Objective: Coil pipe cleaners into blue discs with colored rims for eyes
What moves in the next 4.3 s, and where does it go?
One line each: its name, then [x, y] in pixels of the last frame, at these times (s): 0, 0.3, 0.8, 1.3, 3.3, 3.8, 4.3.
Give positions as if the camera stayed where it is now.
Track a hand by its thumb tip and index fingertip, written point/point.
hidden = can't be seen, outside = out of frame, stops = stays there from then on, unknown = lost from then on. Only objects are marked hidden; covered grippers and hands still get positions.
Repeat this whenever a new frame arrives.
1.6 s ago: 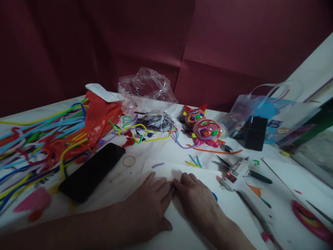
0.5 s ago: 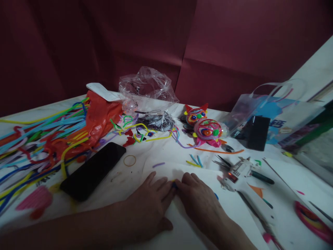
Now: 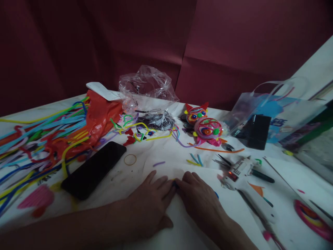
pink and red coiled craft piece: [313, 219] [313, 219] [313, 219] [313, 219] [313, 219] [317, 220] [210, 128]
left hand: [176, 226]/[177, 188] [177, 226]/[177, 189] [175, 227]/[177, 190] [174, 233]/[176, 191] [169, 197]/[165, 202] [175, 210]/[171, 211] [198, 134]/[193, 124]
right hand: [183, 189]/[177, 189] [183, 189]/[175, 184] [181, 189]/[175, 187] [180, 189]/[175, 189] [285, 184]/[283, 189] [304, 198]/[314, 215] [211, 126]/[211, 131]

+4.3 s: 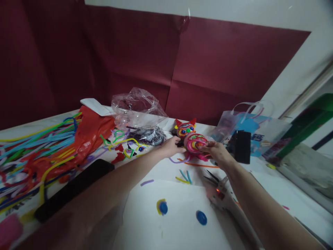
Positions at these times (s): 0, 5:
pink and red coiled craft piece: [197, 145] [277, 226]
left hand: [186, 151]/[182, 141] [147, 243]/outside
right hand: [199, 143]/[199, 148] [271, 214]/[270, 212]

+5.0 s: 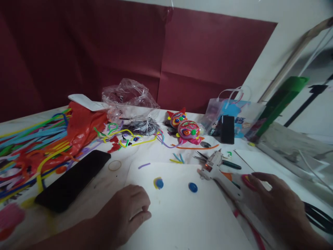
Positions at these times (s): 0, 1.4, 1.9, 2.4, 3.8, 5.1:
pink and red coiled craft piece: [250, 182] hidden hidden [235, 182] stops
short purple pipe cleaner: [144, 166] [144, 166] [144, 166] [144, 166] [145, 167] [159, 158]
left hand: [145, 209]/[142, 214] [153, 237]/[152, 230] [151, 243]/[143, 238] outside/[169, 232] [155, 233]/[162, 212] [155, 232]/[161, 212]
right hand: [247, 175]/[247, 176] [226, 188]/[227, 179] unknown

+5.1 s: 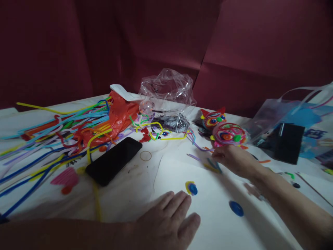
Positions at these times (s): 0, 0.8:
short light blue pipe cleaner: [211, 163] [205, 204]
left hand: [189, 238]/[196, 219] [200, 242]/[195, 199]
right hand: [213, 158]/[216, 160] [212, 195]/[209, 202]

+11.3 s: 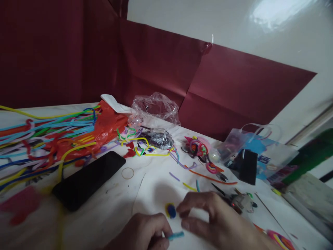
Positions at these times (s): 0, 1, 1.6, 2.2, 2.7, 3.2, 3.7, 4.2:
short light blue pipe cleaner: [176, 235] [170, 219] [175, 217] [179, 228] [175, 219] [172, 217] [171, 209] [168, 208]
left hand: [159, 242]/[168, 245] [164, 223]/[168, 227] [168, 233]/[173, 231] [190, 237]/[181, 237] [179, 228]/[171, 224] [173, 223]/[169, 219] [170, 215]/[168, 212] [165, 217]/[168, 210]
right hand: [182, 218]/[177, 208] [184, 215]/[180, 230] [178, 214]/[178, 223] [182, 218]/[180, 229] [182, 211]/[180, 219] [181, 212]/[179, 223] [180, 206]/[176, 214] [178, 204]/[173, 211]

